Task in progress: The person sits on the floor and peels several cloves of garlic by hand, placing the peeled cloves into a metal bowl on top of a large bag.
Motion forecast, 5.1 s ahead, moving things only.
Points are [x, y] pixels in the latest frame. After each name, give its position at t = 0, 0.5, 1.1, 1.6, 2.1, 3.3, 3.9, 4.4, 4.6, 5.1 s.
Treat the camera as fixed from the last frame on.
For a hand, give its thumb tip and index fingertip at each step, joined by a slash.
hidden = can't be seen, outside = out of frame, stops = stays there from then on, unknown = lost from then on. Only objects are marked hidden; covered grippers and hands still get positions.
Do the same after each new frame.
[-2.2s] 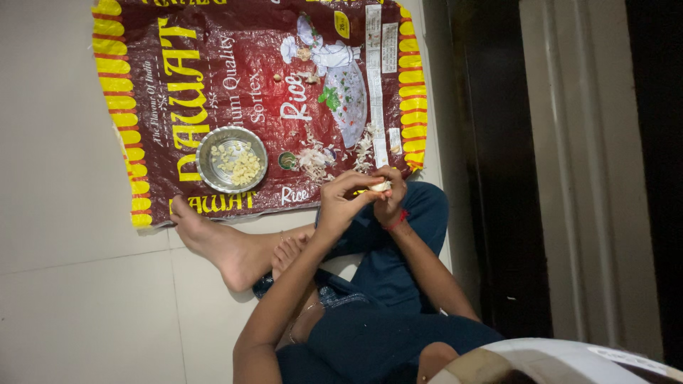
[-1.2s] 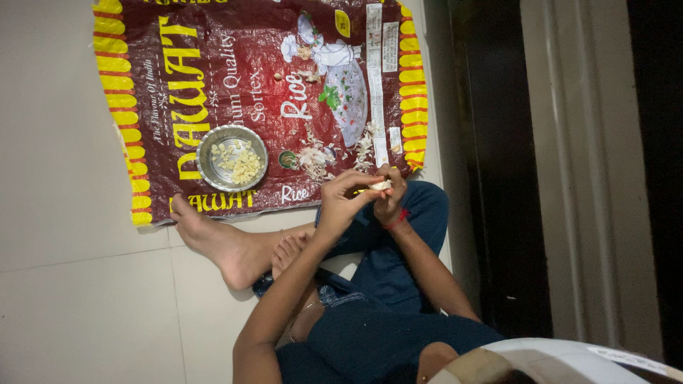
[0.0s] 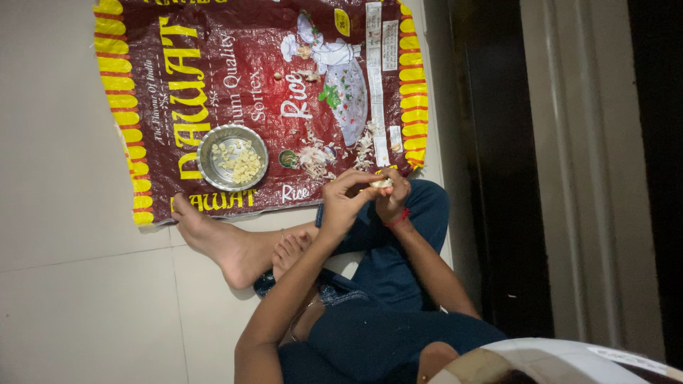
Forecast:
partial garlic bulb: [382, 183] [380, 184] [380, 181] [375, 178] [372, 175] [391, 193] [388, 190] [385, 191] [382, 190] [386, 193]
wooden-handled knife: hidden hidden hidden hidden [375, 162] [387, 184] [385, 180] [391, 180] [388, 178] [397, 177]
left hand: [378, 190]/[379, 177] [375, 187]/[377, 177] [373, 185]/[374, 174] [370, 179]/[372, 170] [369, 180]/[359, 149] [384, 201]/[384, 197] [381, 191]/[382, 201] [379, 194]/[386, 198] [373, 187]/[384, 194] [377, 194]/[385, 188]
right hand: [378, 186]/[380, 176] [380, 190]/[378, 179] [379, 185]/[378, 179] [372, 181]/[372, 179] [377, 176]/[370, 171] [388, 193]/[392, 190] [385, 191]/[395, 189] [386, 192]/[379, 194] [387, 194]/[382, 188] [393, 204]/[386, 191]

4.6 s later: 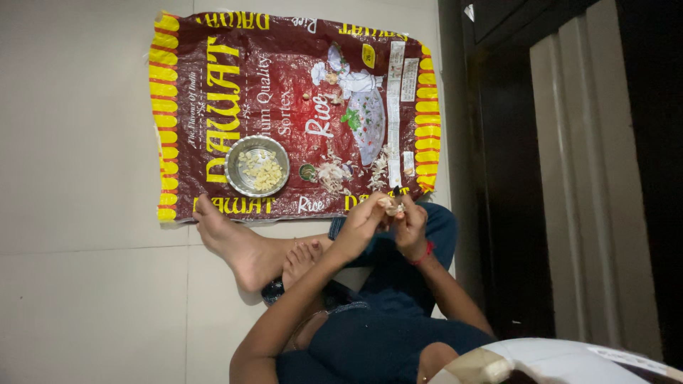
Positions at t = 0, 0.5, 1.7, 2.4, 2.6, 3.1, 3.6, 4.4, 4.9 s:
partial garlic bulb: [392, 206] [396, 210] [393, 213] [389, 211] [387, 209] [330, 179] [313, 186] [215, 194] [152, 169]
wooden-handled knife: [398, 195] [408, 195] [429, 210] [455, 199] [448, 180] [403, 169] [359, 260] [333, 264] [326, 265]
left hand: [384, 203]/[394, 210] [387, 210]/[395, 204] [391, 220]/[392, 209] [390, 216]/[395, 216] [387, 216]/[393, 211] [335, 182]/[338, 180] [314, 182]/[318, 179] [211, 182]/[216, 178] [157, 172]/[170, 162]
right hand: [396, 211]/[391, 205] [402, 220]/[396, 208] [410, 212]/[405, 211] [429, 200]/[425, 198] [431, 187]/[430, 181] [399, 185]/[400, 180] [352, 255]/[352, 252] [341, 269]/[338, 258] [343, 266]/[335, 258]

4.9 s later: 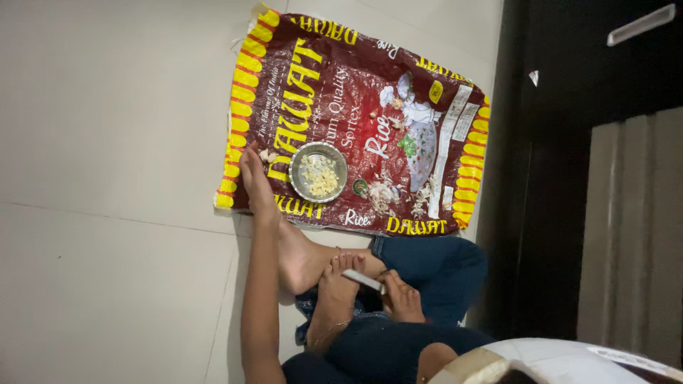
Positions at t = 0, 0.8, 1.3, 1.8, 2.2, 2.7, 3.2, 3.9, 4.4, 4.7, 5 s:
wooden-handled knife: [372, 284] [344, 146] [387, 93] stops
small garlic clove: hidden [322, 154] [316, 165] [348, 180] [362, 162] [425, 165] [417, 169] [430, 189] [438, 187] stops
left hand: [248, 154]/[255, 146] [322, 157]/[323, 150] [317, 168]/[317, 164] [347, 183]/[345, 178] [365, 169]/[364, 164] [427, 169]/[429, 160] [419, 170]/[417, 168] [429, 190]/[431, 186] [435, 192]/[436, 186] stops
right hand: [387, 289]/[382, 279] [335, 155]/[330, 124] [377, 133]/[369, 104] outside outside [424, 172]/[414, 166] [438, 179]/[429, 176] [452, 192]/[436, 162] [447, 190]/[438, 161] [445, 190]/[436, 162] [441, 191]/[436, 162]

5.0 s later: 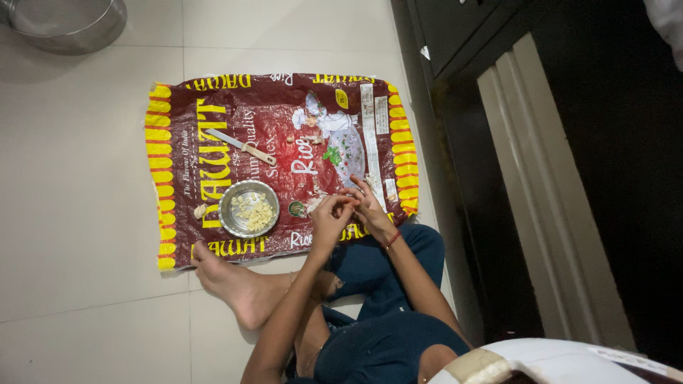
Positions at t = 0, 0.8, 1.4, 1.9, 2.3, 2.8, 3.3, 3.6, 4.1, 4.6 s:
small garlic clove: [353, 202] [352, 202] [349, 202] [338, 201] [335, 201] [344, 207] [339, 208] [342, 207] stops
left hand: [352, 204]/[350, 200] [349, 206]/[347, 201] [350, 207]/[346, 204] [338, 202]/[337, 207] [336, 201]/[331, 209] [342, 207]/[331, 211] [327, 203]/[335, 194] [336, 201]/[336, 191] [340, 206]/[338, 203] [341, 210]/[340, 208]
right hand: [356, 205]/[352, 177] [358, 204]/[352, 180] [358, 203]/[348, 183] [358, 196]/[356, 187] [363, 197]/[365, 212] [367, 191]/[356, 190] [340, 213]/[343, 205] [347, 209]/[347, 205] [347, 207]/[349, 205] [349, 212]/[350, 209]

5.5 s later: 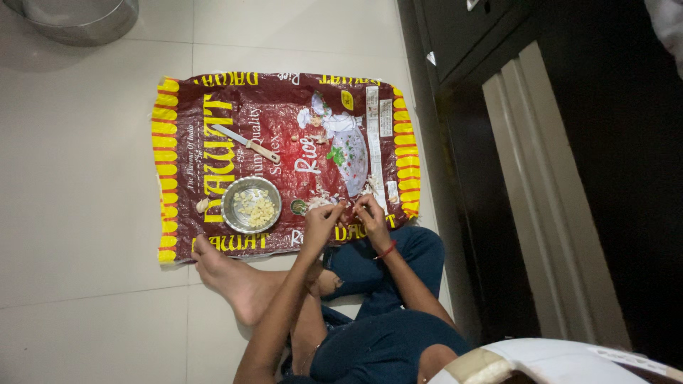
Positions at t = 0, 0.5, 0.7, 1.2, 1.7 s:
left hand: [344, 203]/[345, 216] [354, 328]/[383, 323] [336, 342]/[365, 329] [323, 275]/[319, 266] [347, 221]/[344, 212]

